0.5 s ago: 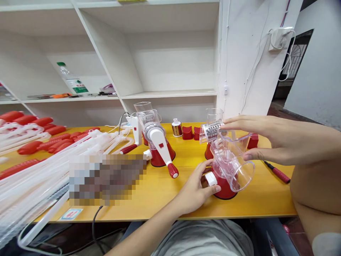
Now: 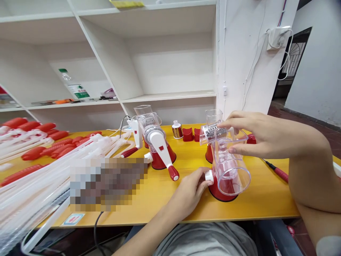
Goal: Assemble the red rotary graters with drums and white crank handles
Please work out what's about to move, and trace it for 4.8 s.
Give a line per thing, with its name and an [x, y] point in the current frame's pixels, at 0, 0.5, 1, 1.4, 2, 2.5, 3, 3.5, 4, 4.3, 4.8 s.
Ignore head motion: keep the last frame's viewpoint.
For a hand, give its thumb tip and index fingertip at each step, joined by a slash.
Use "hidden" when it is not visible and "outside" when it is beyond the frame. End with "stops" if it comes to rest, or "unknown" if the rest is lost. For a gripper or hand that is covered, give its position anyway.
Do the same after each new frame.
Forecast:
left hand: [210, 180]/[210, 179] [209, 175]/[208, 182] [217, 177]/[207, 180] [216, 180]/[203, 178] [207, 183]/[203, 186] [213, 182]/[207, 177] [213, 182]/[206, 178] [213, 182]/[204, 180] [211, 181]/[206, 183] stops
right hand: [227, 151]/[212, 130] [227, 149]/[213, 132] [228, 151]/[216, 133] [227, 152]/[215, 133] [227, 154]/[215, 132] [226, 152]/[214, 134] [225, 156]/[214, 132] [224, 156]/[214, 134] [226, 157]/[215, 136] [228, 156]/[214, 140] [226, 157]/[216, 138]

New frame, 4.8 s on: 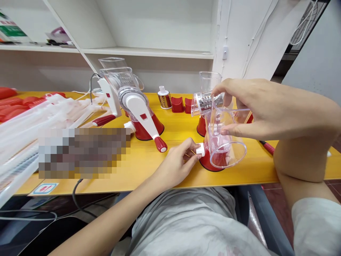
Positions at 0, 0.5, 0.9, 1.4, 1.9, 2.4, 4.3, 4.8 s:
rotary grater body with clear housing and red base: [222, 140] [222, 139] [221, 139] [221, 139] [220, 139] [215, 139] [211, 136] [211, 136]
white crank handle with red grip: [330, 153] [330, 153] [330, 153] [330, 153] [330, 153] hidden [281, 94] [268, 101]
left hand: [202, 154]/[195, 156] [203, 153]/[196, 154] [200, 142]/[195, 145] [197, 144]/[193, 159] [202, 148]/[199, 138] [205, 167]/[196, 129] [185, 80]/[174, 64] unknown
right hand: [222, 130]/[211, 108] [220, 130]/[211, 103] [221, 130]/[209, 103] [219, 130]/[209, 102] [219, 131]/[210, 99] [192, 125]/[228, 110] [269, 96]/[274, 96] [257, 103]/[263, 102]

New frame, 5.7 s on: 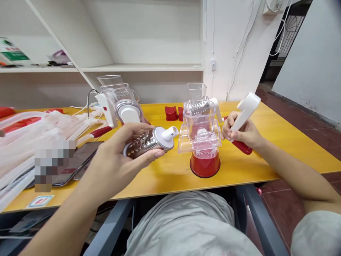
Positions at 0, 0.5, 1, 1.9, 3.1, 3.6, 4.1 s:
steel grater drum with white shaft: [151, 142] [181, 139] [196, 138] [199, 138] [198, 138] [198, 137] [203, 137]
white crank handle with red grip: [243, 119] [240, 126] [237, 131] [239, 133] stops
left hand: [164, 147]/[150, 132] [172, 124]/[179, 122] [177, 120]/[187, 111] [186, 135]/[187, 114] [176, 143]/[180, 129] [178, 143]/[178, 129] [184, 148]/[181, 131]
right hand: [228, 136]/[232, 126] [218, 146]/[218, 121] [218, 152]/[214, 124] stops

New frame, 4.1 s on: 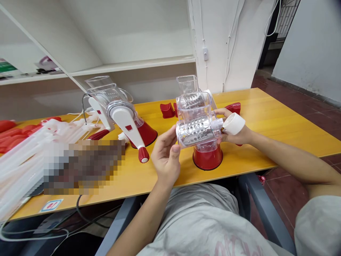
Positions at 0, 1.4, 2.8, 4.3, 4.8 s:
rotary grater body with clear housing and red base: [202, 134] [193, 135] [189, 136] [186, 141] [189, 138]
steel grater drum with white shaft: [196, 132] [184, 131] [178, 128] [176, 132] [177, 131]
white crank handle with red grip: [233, 126] [231, 119] [227, 138] [223, 147] [224, 141]
left hand: [178, 145]/[175, 128] [177, 141]/[161, 122] [164, 136]/[152, 130] [159, 137]/[150, 132] [161, 138]/[152, 135]
right hand: [214, 145]/[211, 116] [233, 111]/[225, 123] [226, 134]/[214, 141] [222, 147]/[215, 154] [224, 135]/[214, 145]

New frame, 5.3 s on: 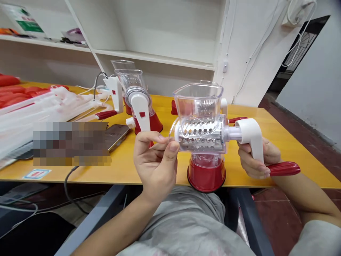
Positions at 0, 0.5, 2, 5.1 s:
rotary grater body with clear housing and red base: [202, 142] [204, 141] [201, 136] [196, 138]
white crank handle with red grip: [257, 147] [260, 145] [232, 147] [226, 164]
left hand: [178, 143]/[164, 145] [179, 145]/[168, 152] [183, 136]/[171, 128] unknown
right hand: [260, 145]/[250, 152] [260, 145]/[259, 150] [236, 139]/[224, 150] [216, 169]/[222, 124]

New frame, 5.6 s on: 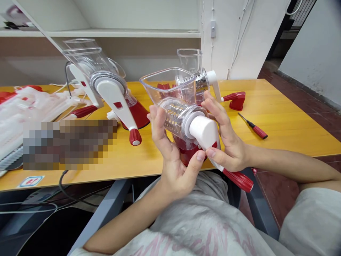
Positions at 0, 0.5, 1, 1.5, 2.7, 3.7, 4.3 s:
rotary grater body with clear housing and red base: [180, 122] [184, 115] stops
steel grater drum with white shaft: [175, 117] [178, 110] stops
white crank handle with red grip: [215, 148] [213, 141] [209, 132] stops
right hand: [205, 155]/[202, 103] [205, 148]/[206, 97] [206, 154]/[214, 94] [207, 154]/[211, 99] [205, 166]/[195, 160] [205, 165]/[195, 162] [220, 170]/[200, 155]

